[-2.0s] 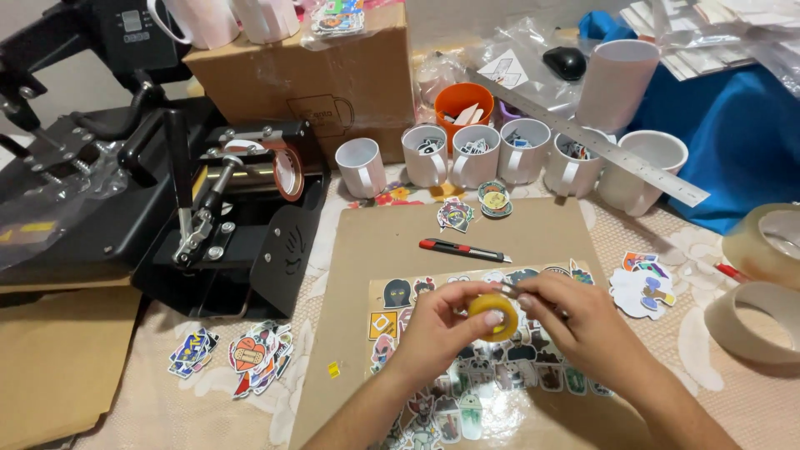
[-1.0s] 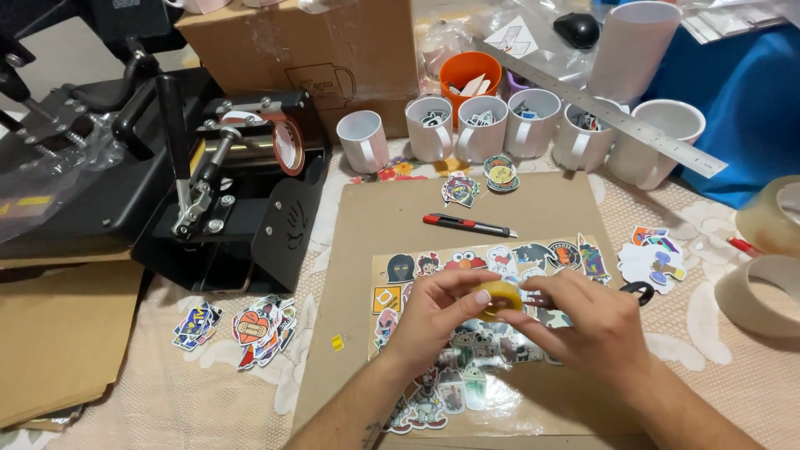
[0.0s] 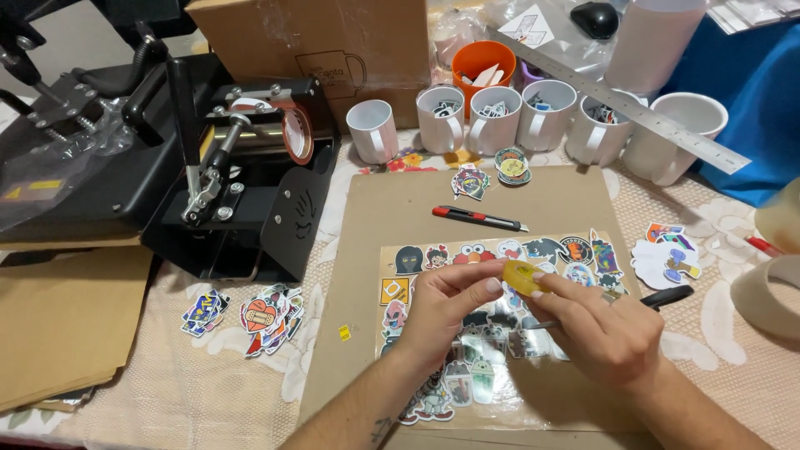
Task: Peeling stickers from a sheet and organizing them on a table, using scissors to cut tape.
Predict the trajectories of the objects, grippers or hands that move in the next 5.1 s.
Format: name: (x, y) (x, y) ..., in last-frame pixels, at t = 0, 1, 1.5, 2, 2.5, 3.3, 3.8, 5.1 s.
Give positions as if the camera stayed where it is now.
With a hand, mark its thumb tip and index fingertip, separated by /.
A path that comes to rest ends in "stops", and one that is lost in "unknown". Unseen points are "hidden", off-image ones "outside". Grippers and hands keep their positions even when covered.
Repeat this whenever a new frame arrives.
small yellow tape roll: (522, 278) (489, 306) (479, 306) (464, 296) (453, 285) (459, 294) hidden (466, 308)
black-handled scissors: (612, 304) (559, 319) (563, 319) (568, 319) (559, 310) (548, 300) (547, 318) (549, 316)
left hand: (498, 284)/(504, 264) (470, 270)/(479, 274) (461, 261)/(471, 266) (450, 253)/(456, 261) (437, 241)/(450, 247) (451, 253)/(460, 258) (469, 265)/(476, 267) (473, 262)/(470, 245)
right hand: (533, 304)/(541, 294) (484, 333)/(499, 321) (483, 340)/(487, 305) (555, 279)/(545, 280) (554, 360)/(524, 311) (545, 345)/(540, 308) (553, 361)/(547, 331) (540, 347)/(542, 328)

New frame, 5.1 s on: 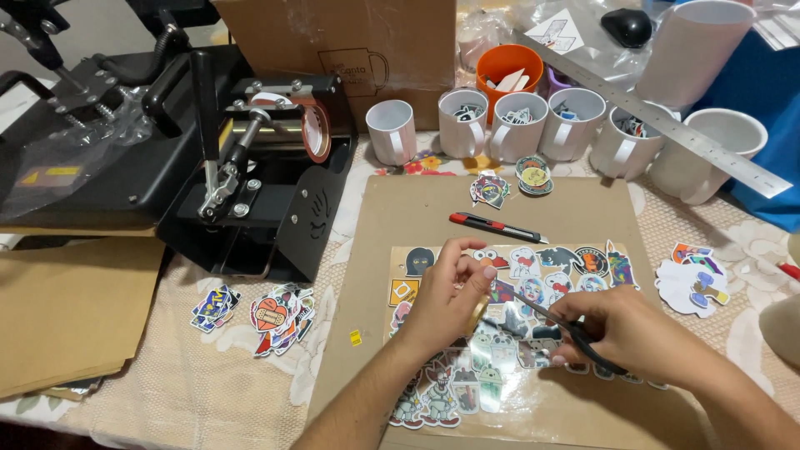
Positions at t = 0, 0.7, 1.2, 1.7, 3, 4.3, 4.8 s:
small yellow tape roll: (478, 314) (486, 336) stops
black-handled scissors: (562, 326) (564, 299) (517, 335) (531, 324) (514, 331) (519, 319) (560, 348)
orange heart sticker with bandage: (268, 314) (268, 314) (268, 314) (268, 314) (453, 353) (451, 352) (513, 371)
left hand: (490, 268)/(486, 250) (470, 321)/(475, 313) (453, 366)/(457, 353) (365, 338)/(360, 306) (438, 358)/(453, 327) (441, 368)/(444, 335) (489, 370)/(488, 349)
right hand: (552, 358)/(555, 338) (538, 323)/(554, 308) (485, 380)/(504, 349) (491, 353)/(511, 340) (476, 369)/(499, 349) (473, 353)/(495, 329) (531, 362)/(547, 351)

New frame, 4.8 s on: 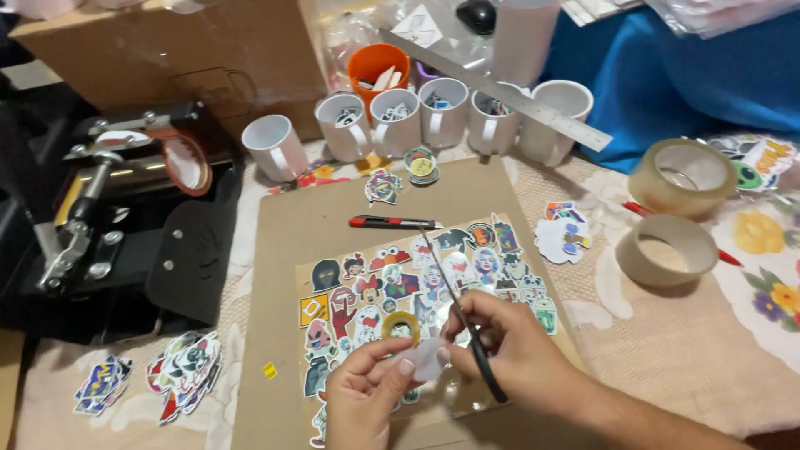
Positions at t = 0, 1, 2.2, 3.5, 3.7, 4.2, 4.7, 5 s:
small yellow tape roll: (400, 329) (407, 335) (432, 337) (408, 364) (395, 366) (396, 367) (395, 357) (404, 362)
black-handled scissors: (465, 325) (442, 298) (477, 300) (437, 332) (449, 320) (431, 383) (455, 322) (448, 350)
orange heart sticker with bandage: (425, 360) (563, 234) stops
left hand: (411, 363)/(409, 343) (406, 367)/(405, 343) (404, 323)/(410, 314) (392, 345)/(384, 343) (369, 334)/(369, 335) (360, 318)/(371, 319) (384, 313)/(391, 307) (388, 312)/(393, 305)
right hand: (443, 345)/(454, 331) (435, 333)/(441, 318) (452, 339)/(458, 314) (418, 366)/(434, 350) (422, 360)/(431, 337) (419, 392)/(417, 372) (432, 368)/(437, 340) (420, 387)/(423, 352)

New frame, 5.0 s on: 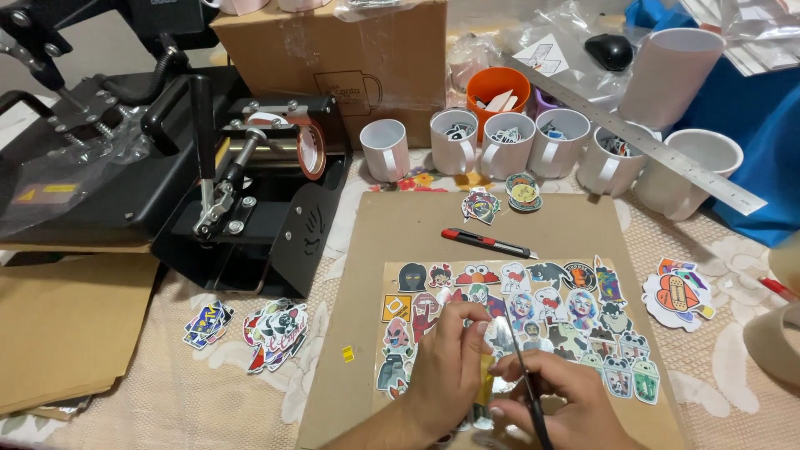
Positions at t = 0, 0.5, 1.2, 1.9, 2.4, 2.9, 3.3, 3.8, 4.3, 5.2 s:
small yellow tape roll: (485, 380) (473, 349) (485, 344) (495, 360) (486, 359) (488, 362) (487, 366) (487, 361) (488, 363) (480, 351)
black-handled scissors: (526, 381) (549, 352) (540, 348) (532, 351) (586, 362) (587, 355) (580, 355) stops
left hand: (478, 325)/(483, 320) (504, 344)/(495, 309) (500, 348)/(500, 303) (488, 328)/(497, 322) (478, 309)/(492, 314) (485, 313)/(494, 321) (487, 316)/(491, 324) (490, 319)/(495, 309) (492, 332)/(491, 289) (484, 318)/(471, 267)
right hand: (490, 410)/(499, 376) (513, 373)/(525, 355) (509, 378)/(519, 358) (506, 380)/(513, 363) (597, 422)/(601, 384) (602, 421)/(613, 381) (597, 417)/(599, 381) (600, 416)/(608, 380) (595, 403)/(616, 370) (599, 410)/(612, 370)

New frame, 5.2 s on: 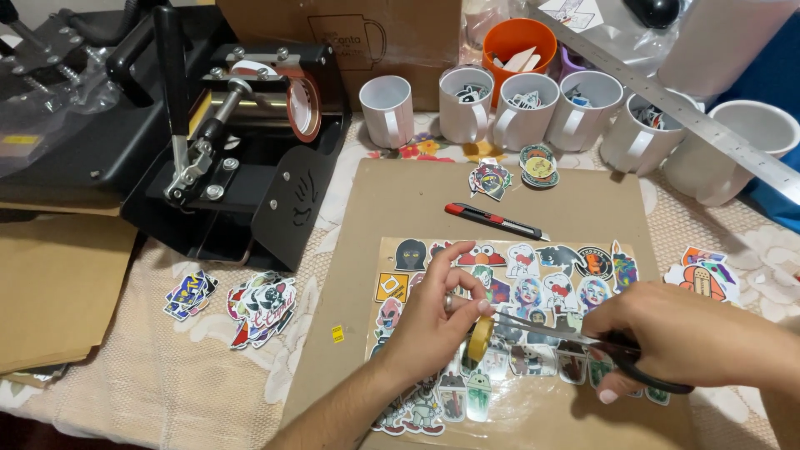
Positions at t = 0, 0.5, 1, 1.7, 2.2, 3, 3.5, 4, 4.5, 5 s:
small yellow tape roll: (480, 337) (477, 336) (480, 335) (486, 332) (491, 321) (494, 331) (490, 339) (490, 334) (483, 338) (507, 264)
black-handled scissors: (585, 340) (570, 338) (572, 337) (570, 334) (576, 309) (524, 325) (590, 304) (586, 320) (574, 330) (610, 283)
left hand: (487, 303)/(476, 245) (485, 300)/(476, 246) (484, 304)/(471, 238) (486, 313)/(468, 228) (487, 304)/(436, 215) (492, 312)/(413, 216) (492, 313)/(427, 206) (485, 303)/(425, 205) (487, 305)/(431, 205) (466, 284)/(393, 198)
right hand: (603, 404)/(621, 364) (582, 398)/(590, 373) (587, 389)/(594, 369) (583, 382)/(598, 363) (532, 348)/(551, 322) (487, 345)/(515, 345) (570, 350)/(587, 325) (598, 365)/(598, 326) (580, 377)/(594, 351) (603, 327)/(609, 292)

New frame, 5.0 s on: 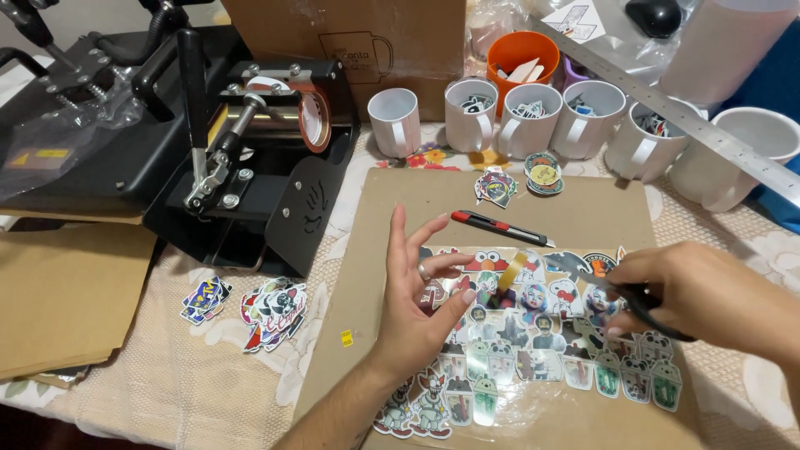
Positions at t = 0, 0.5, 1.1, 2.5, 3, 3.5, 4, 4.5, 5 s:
small yellow tape roll: (511, 271) (582, 203) (608, 191) stops
black-handled scissors: (616, 290) (615, 237) (620, 242) stops
white, black and green sticker: (279, 306) (279, 306) (279, 306) (280, 300) (398, 359) (458, 379) (462, 392) (460, 370) (713, 315)
left hand: (471, 291)/(399, 208) (459, 298)/(426, 202) (473, 317)/(433, 207) (307, 325)/(265, 279) (371, 370)/(305, 308) (441, 397)/(366, 319) (446, 405)/(361, 335) (448, 369)/(369, 294) (454, 413)/(439, 325)
right hand: (609, 335)/(615, 300) (631, 282)/(624, 226) (535, 316)/(519, 295) (541, 305)/(535, 306) (482, 379)/(485, 380) (477, 394)/(482, 395) (474, 389)/(493, 356) (489, 357)/(491, 381) (743, 306)/(767, 362)

